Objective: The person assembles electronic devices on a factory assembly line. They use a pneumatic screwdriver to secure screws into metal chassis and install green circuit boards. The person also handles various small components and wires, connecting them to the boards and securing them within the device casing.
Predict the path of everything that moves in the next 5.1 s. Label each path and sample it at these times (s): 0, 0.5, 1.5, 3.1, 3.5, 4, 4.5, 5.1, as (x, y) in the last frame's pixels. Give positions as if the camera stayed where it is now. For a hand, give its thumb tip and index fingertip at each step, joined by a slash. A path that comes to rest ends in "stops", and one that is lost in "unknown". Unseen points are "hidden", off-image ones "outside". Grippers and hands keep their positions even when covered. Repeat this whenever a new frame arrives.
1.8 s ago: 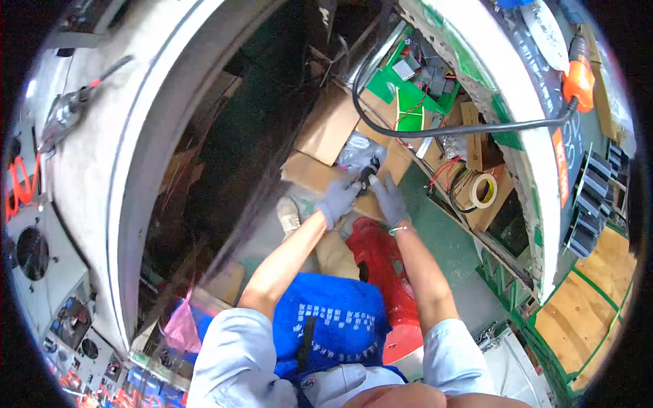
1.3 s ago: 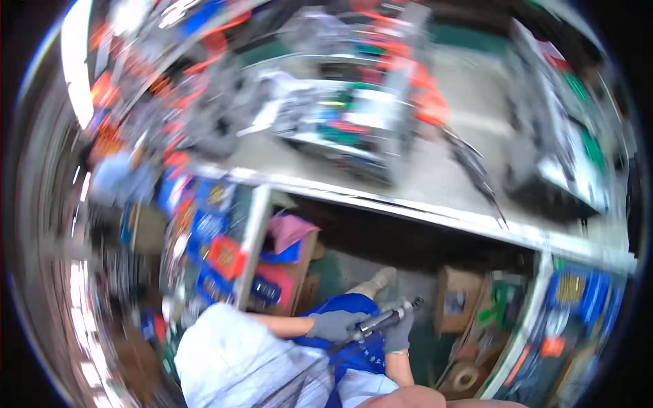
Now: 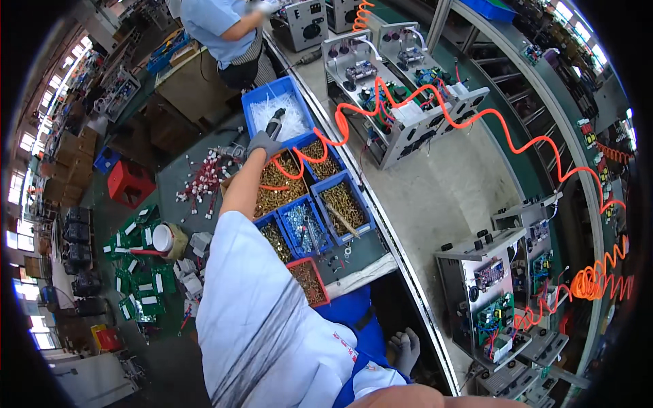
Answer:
left hand: (278, 145)/(265, 141) (352, 163)/(350, 145) (389, 363)/(397, 353) (379, 375)/(376, 375) (420, 362)/(419, 358) (453, 365)/(450, 358) outside outside
right hand: (406, 337)/(408, 331) (393, 367)/(395, 361) (373, 374)/(369, 373) (367, 378)/(367, 375) (417, 397)/(419, 393) outside outside outside

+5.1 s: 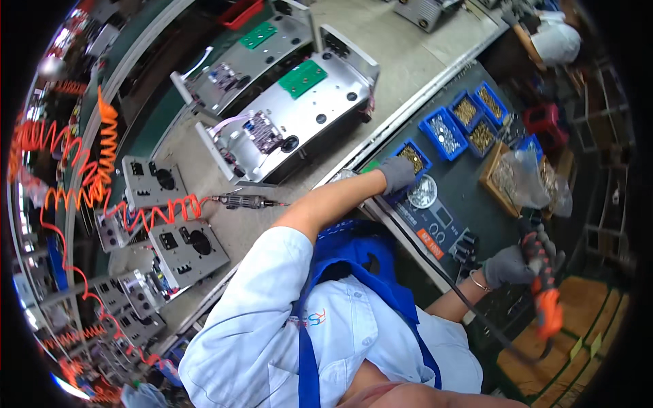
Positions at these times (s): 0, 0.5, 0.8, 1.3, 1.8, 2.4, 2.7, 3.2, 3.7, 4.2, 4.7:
orange and black electric screwdriver: (541, 277) (487, 296) (481, 285) (448, 169) (427, 69) (422, 58) (402, 42) outside outside outside outside
handful of brass screws: hidden hidden hidden (384, 152) (302, 144) (296, 127) (299, 122) hidden hidden hidden hidden
left hand: (401, 178)/(398, 176) (409, 179)/(405, 177) (411, 179)/(414, 173) (386, 139)/(396, 146) (298, 127)/(310, 130) (287, 113)/(302, 113) (288, 103)/(304, 106) (298, 89)/(293, 84) (301, 95)/(295, 95) (302, 98)/(298, 95) (305, 93)/(308, 84)
right hand: (537, 254)/(555, 246) (480, 310)/(557, 265) (481, 319)/(567, 267) (484, 255)/(558, 140) (479, 85)/(458, 14) (470, 73)/(453, 7) (454, 49)/outside outside outside outside outside

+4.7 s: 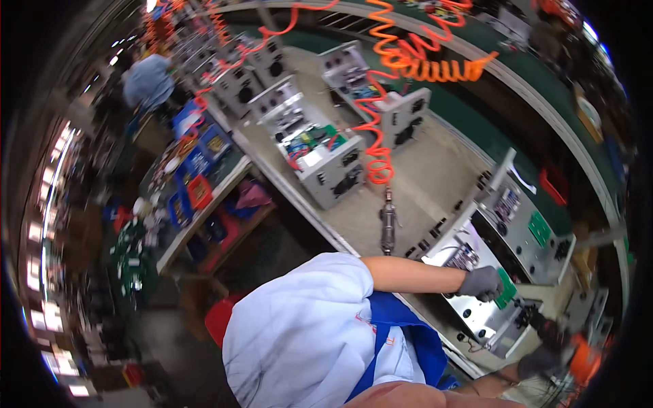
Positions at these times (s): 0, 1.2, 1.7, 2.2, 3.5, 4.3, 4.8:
orange and black electric screwdriver: (564, 345) (523, 364) (531, 386) (545, 368) (567, 296) (572, 265) (548, 377)
handful of brass screws: hidden hidden (480, 283) (474, 282) (460, 296) (465, 294) (467, 289)
left hand: (490, 288)/(496, 288) (500, 276)/(497, 288) (497, 271)/(495, 282) (491, 269)/(492, 277) (475, 292)/(474, 298) (484, 285)/(481, 293) (483, 275)/(484, 284)
right hand: (574, 334)/(570, 330) outside/(555, 385) outside/(558, 380) (547, 398)/(575, 363) (567, 286)/(582, 276) (565, 251)/(575, 241) outside/(580, 372)

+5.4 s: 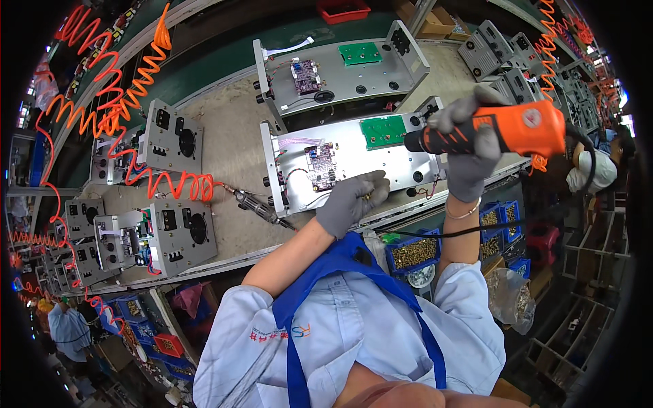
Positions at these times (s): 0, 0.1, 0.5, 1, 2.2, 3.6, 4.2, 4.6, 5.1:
orange and black electric screwdriver: (485, 133) (475, 124) (460, 106) (432, 77) (492, 88) (547, 129) (535, 77) (515, 38) (486, 18)
handful of brass screws: (366, 196) (365, 200) (363, 197) (359, 189) (376, 183) (316, 127) (317, 94) (344, 47) (345, 37)
left hand: (370, 177)/(379, 175) (371, 182)/(379, 178) (370, 176)/(381, 177) (360, 163)/(370, 167) (380, 164)/(389, 166) (312, 94)/(323, 97) (315, 62)/(328, 67) (347, 23)/(360, 31) (351, 19)/(358, 23)
right hand: (483, 128)/(482, 89) (466, 120)/(467, 84) (441, 104)/(442, 74) (409, 91)/(407, 55) (483, 77)/(484, 56) (598, 173)/(594, 98) (593, 113)/(572, 39) (560, 51)/(540, 8) (515, 19)/outside

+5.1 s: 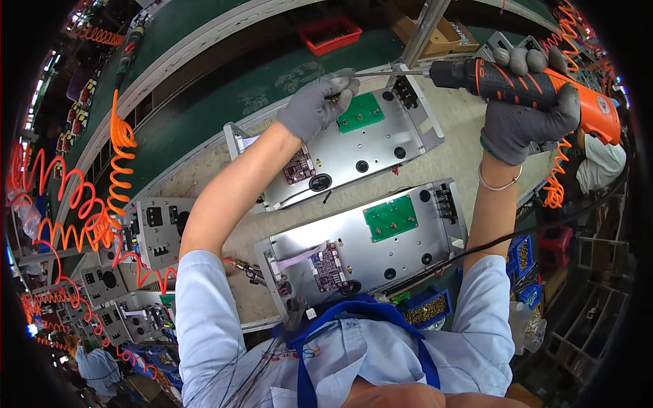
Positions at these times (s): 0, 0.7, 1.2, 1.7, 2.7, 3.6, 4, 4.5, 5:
orange and black electric screwdriver: (531, 90) (512, 88) (514, 91) (484, 76) (408, 47) (494, 79) stops
left hand: (338, 72)/(348, 75) (332, 68)/(346, 80) (347, 74)/(354, 88) (341, 126)/(338, 122) (340, 121)/(340, 121) (327, 68)/(342, 80) (328, 70)/(341, 76) (324, 65)/(337, 78) (329, 65)/(339, 81)
right hand: (572, 99)/(555, 52) (559, 105)/(542, 56) (559, 103)/(540, 59) (484, 55)/(483, 37) (398, 13)/(399, 5) (544, 101)/(521, 45) (549, 108)/(527, 44) unknown

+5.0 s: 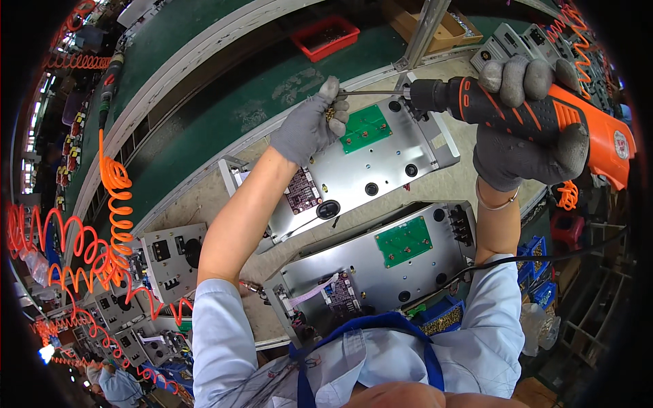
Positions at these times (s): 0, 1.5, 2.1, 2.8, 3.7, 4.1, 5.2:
orange and black electric screwdriver: (531, 114) (472, 53) outside (526, 74) (431, 44) (395, 41) (519, 52)
handful of brass screws: (331, 113) hidden (329, 116) (316, 102) stops
left hand: (330, 80)/(342, 97) (327, 122)/(330, 121) (337, 98)/(345, 101) (314, 76)/(328, 80) (302, 88)/(307, 84) (303, 78)/(310, 81) (313, 76)/(322, 77)
right hand: (584, 150)/(562, 68) (445, 38)/(448, 16) outside (572, 83)/(543, 11) (406, 30)/(402, 3) (360, 40)/(363, 12) (546, 48)/outside

